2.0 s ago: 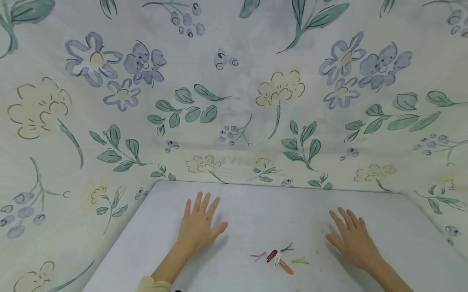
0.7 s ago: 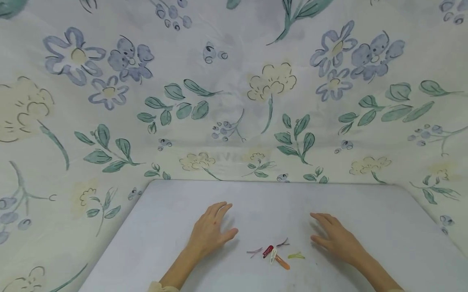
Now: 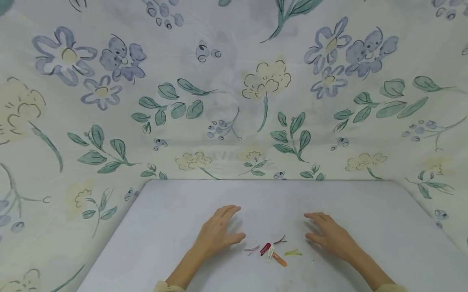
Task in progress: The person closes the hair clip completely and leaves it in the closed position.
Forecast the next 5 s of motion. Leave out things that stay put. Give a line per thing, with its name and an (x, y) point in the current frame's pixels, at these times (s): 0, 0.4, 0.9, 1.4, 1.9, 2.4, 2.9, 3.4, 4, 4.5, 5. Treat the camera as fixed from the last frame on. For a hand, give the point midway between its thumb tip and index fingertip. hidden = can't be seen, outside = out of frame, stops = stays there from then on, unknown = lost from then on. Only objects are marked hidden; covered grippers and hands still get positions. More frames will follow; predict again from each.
left hand: (231, 219) (236, 222) (242, 225) (247, 228) (256, 232) (262, 234) (265, 235) (265, 238) stops
right hand: (292, 224) (292, 225) (286, 228) (284, 234) (276, 236) (272, 235) (270, 236) (271, 238) stops

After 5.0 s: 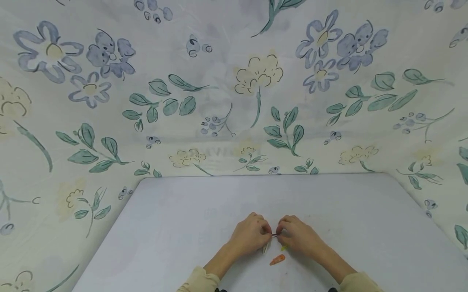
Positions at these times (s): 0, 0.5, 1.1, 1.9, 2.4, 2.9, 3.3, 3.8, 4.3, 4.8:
dark red snap hair clip: (275, 235) (272, 231) (265, 225) (260, 219) (262, 213) stops
left hand: (257, 233) (254, 228) (247, 224) (242, 219) (245, 213) stops
right hand: (266, 236) (263, 232) (256, 225) (252, 219) (253, 213) stops

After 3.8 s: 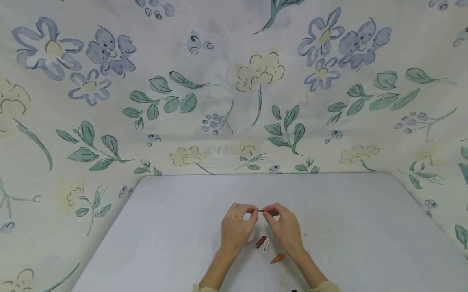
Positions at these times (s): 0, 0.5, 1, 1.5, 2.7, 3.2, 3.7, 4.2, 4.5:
dark red snap hair clip: (260, 211) (261, 212) (262, 213) (260, 213) (253, 204) (248, 199) (246, 202) (243, 206) (243, 209)
left hand: (244, 209) (245, 211) (247, 212) (245, 212) (238, 205) (233, 200) (231, 202) (229, 206) (230, 208)
right hand: (252, 211) (252, 211) (252, 213) (250, 214) (245, 205) (239, 199) (237, 202) (236, 205) (237, 208)

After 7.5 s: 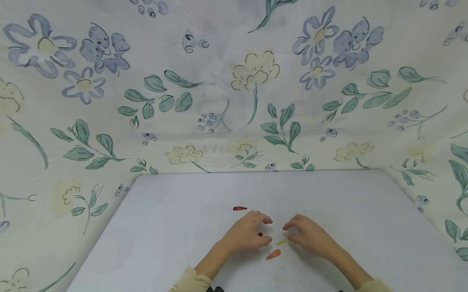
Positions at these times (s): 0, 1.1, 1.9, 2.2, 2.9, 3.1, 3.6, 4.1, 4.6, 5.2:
yellow snap hair clip: (284, 241) (284, 243) (284, 243) (284, 242) (279, 234) (277, 230) (268, 224) (258, 224) (256, 225) (255, 228)
left hand: (258, 229) (264, 242) (263, 241) (264, 239) (262, 231) (259, 227) (249, 222) (241, 224) stops
right hand: (274, 233) (276, 243) (275, 243) (275, 242) (271, 235) (268, 230) (259, 224) (251, 224) (247, 224) (247, 226)

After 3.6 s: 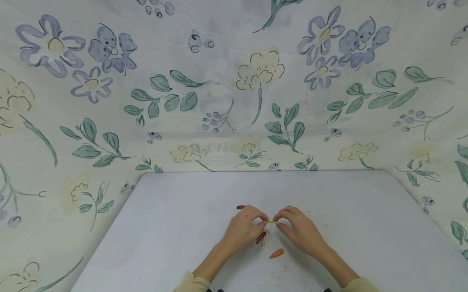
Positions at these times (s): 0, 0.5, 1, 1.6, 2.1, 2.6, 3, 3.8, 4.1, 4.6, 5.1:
yellow snap hair clip: (272, 222) (263, 222) (260, 223) (260, 225) (259, 227) (260, 227) (260, 227) (258, 223) (260, 219) (265, 213) (269, 205)
left hand: (254, 220) (246, 222) (243, 223) (243, 223) (244, 226) (245, 226) (245, 225) (245, 222) (246, 218) (250, 212) (256, 205)
right hand: (264, 222) (255, 222) (252, 222) (252, 224) (251, 227) (253, 225) (254, 225) (253, 222) (253, 220) (256, 214) (260, 207)

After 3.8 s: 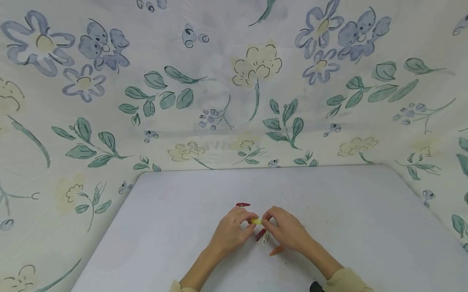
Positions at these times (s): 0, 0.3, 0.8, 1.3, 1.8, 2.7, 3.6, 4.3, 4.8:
yellow snap hair clip: (257, 221) (259, 217) (264, 211) (268, 203) (271, 199) (271, 205) stops
left hand: (244, 220) (245, 217) (249, 210) (255, 203) (256, 199) (255, 205) stops
right hand: (252, 220) (252, 218) (255, 212) (259, 205) (261, 200) (263, 205) stops

